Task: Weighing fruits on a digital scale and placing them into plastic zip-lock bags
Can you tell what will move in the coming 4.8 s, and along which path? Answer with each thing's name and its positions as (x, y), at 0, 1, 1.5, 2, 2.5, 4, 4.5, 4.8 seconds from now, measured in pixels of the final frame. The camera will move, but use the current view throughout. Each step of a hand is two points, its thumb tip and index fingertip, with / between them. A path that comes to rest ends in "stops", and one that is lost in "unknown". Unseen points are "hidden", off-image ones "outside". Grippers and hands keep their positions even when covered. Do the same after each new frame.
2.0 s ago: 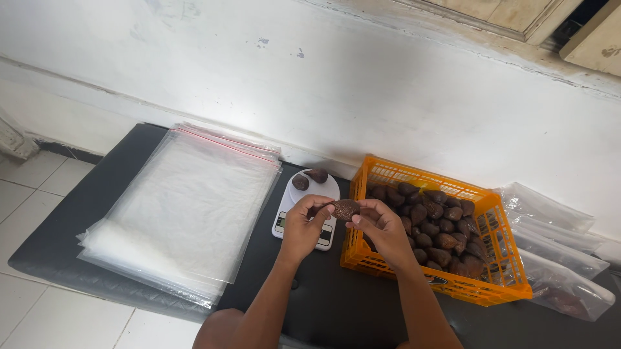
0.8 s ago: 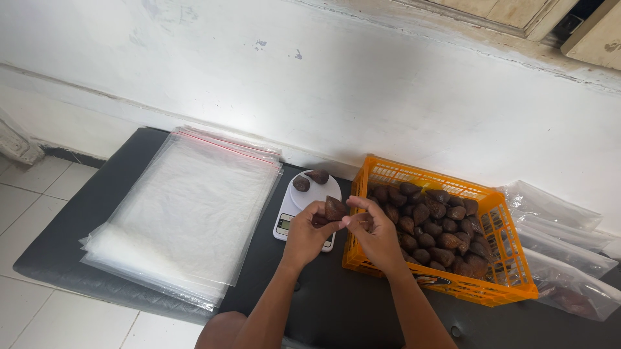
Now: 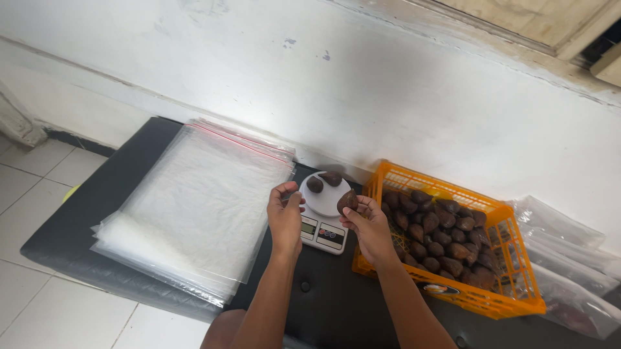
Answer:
brown snake fruit: (347, 203) (321, 200) stops
left hand: (298, 194)/(296, 186) (292, 182)/(289, 174) (287, 180)/(291, 177) (305, 198)/(297, 192) (313, 205)/(307, 197) (358, 222)/(361, 217) stops
right hand: (346, 208)/(351, 200) (322, 202)/(334, 192) (419, 201)/(429, 196) (422, 246)/(426, 237) (432, 250)/(438, 243) (371, 232)/(369, 213) (385, 220)/(364, 224) (385, 220)/(364, 234)

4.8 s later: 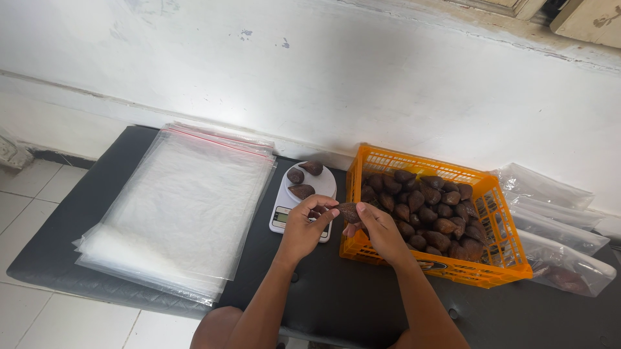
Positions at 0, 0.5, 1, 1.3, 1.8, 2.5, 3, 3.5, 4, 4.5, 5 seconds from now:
brown snake fruit: (349, 211) (349, 212) (347, 212) (347, 210) (355, 203) (325, 178) (316, 182) stops
left hand: (338, 210)/(338, 203) (335, 209)/(337, 203) (337, 211)/(341, 204) (335, 212)/(338, 198) (318, 203)/(320, 213) (270, 172)/(281, 176) (256, 171)/(272, 186) (251, 184)/(261, 188) (265, 178)/(284, 214) (265, 186)/(275, 196) (316, 196)/(319, 198)
right hand: (360, 203)/(342, 220) (359, 203)/(343, 225) (355, 208)/(339, 205) (342, 221)/(338, 202) (348, 208)/(355, 197) (327, 181)/(326, 168) (323, 178)/(327, 167) (422, 183)/(426, 178) (438, 220)/(443, 213) (420, 225)/(423, 203) (420, 197)/(407, 186)

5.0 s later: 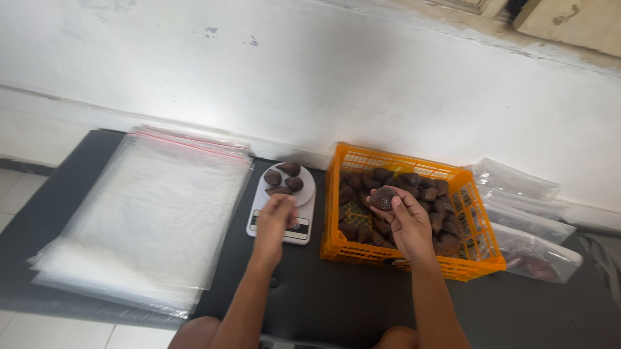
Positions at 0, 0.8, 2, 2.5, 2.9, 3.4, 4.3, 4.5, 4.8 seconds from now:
brown snake fruit: (382, 200) (323, 219) (324, 213) (325, 213) (327, 214) (325, 214) (342, 204) (346, 198) (322, 166)
left hand: (292, 200)/(295, 202) (328, 224)/(324, 204) (320, 219)/(318, 207) (318, 220)/(318, 215) (313, 219)/(317, 215) (312, 216)/(316, 214) (271, 195)/(280, 222) (241, 192)/(254, 205) (244, 194)/(230, 188)
right hand: (395, 198)/(383, 187) (349, 209)/(330, 212) (336, 217)/(326, 207) (337, 220)/(330, 203) (337, 221)/(330, 204) (334, 220)/(328, 206) (340, 217)/(347, 195) (357, 208)/(355, 190) (322, 170)/(325, 155)

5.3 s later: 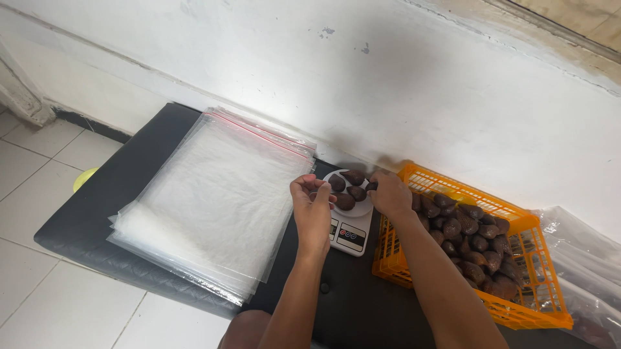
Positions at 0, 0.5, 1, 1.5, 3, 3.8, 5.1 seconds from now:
brown snake fruit: hidden hidden hidden hidden (402, 230) (384, 227) (355, 214)
left hand: (326, 187)/(315, 178) (336, 190)/(328, 182) (316, 179)/(328, 206) (323, 201)/(314, 188) (383, 228)/(380, 217) (386, 239)/(391, 215) (338, 211)/(336, 203)
right hand: (370, 191)/(371, 181) (378, 189)/(376, 178) (481, 202)/(461, 224) (460, 253)/(470, 243) (413, 240)/(407, 212) (390, 240)/(393, 217) (352, 219)/(362, 214)

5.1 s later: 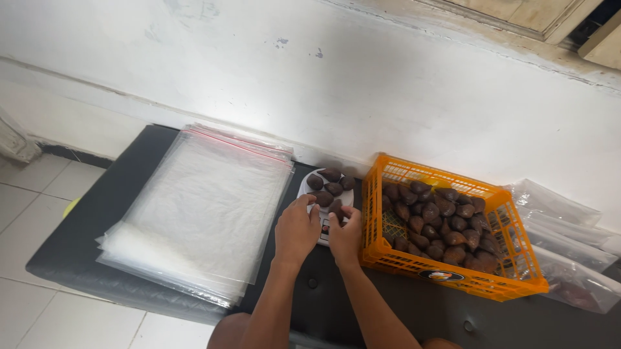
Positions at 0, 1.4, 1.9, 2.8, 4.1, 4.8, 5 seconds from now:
clear zip-lock bag with red seal: (202, 208) (202, 208) (208, 201) (302, 243) (405, 252) (382, 241) (365, 244)
left hand: (314, 206)/(313, 199) (261, 220)/(267, 203) (249, 224)/(244, 220) (266, 229)/(287, 214) (373, 204)/(396, 196) (369, 250)/(363, 231) (333, 241)/(327, 219)
right hand: (333, 214)/(343, 207) (433, 234)/(432, 222) (432, 231)/(423, 226) (384, 252)/(413, 212) (435, 240)/(441, 234) (378, 303)/(381, 279) (387, 274)/(383, 265)

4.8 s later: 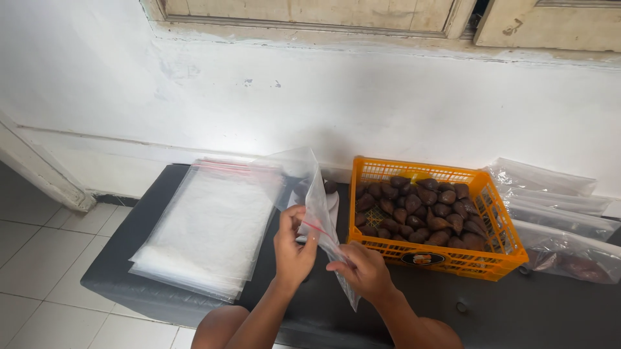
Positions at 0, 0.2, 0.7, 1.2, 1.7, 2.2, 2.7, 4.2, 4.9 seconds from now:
clear zip-lock bag with red seal: (312, 213) (301, 219) (318, 204) (316, 214) (328, 208) (332, 216) (330, 220) stops
left hand: (314, 226)/(307, 212) (277, 219)/(270, 202) (290, 224)/(278, 216) (258, 236)/(260, 230) (278, 229)/(273, 213) (271, 225)/(272, 215) (279, 223)/(275, 223) (271, 222)/(265, 221) (280, 229)/(270, 223)
right hand: (329, 271)/(335, 254) (345, 251)/(338, 243) (394, 218)/(383, 225) (407, 220)/(409, 212) (410, 217)/(412, 214) (402, 222)/(400, 207) (403, 223)/(399, 213) (400, 223)/(394, 225) (401, 231)/(407, 219)

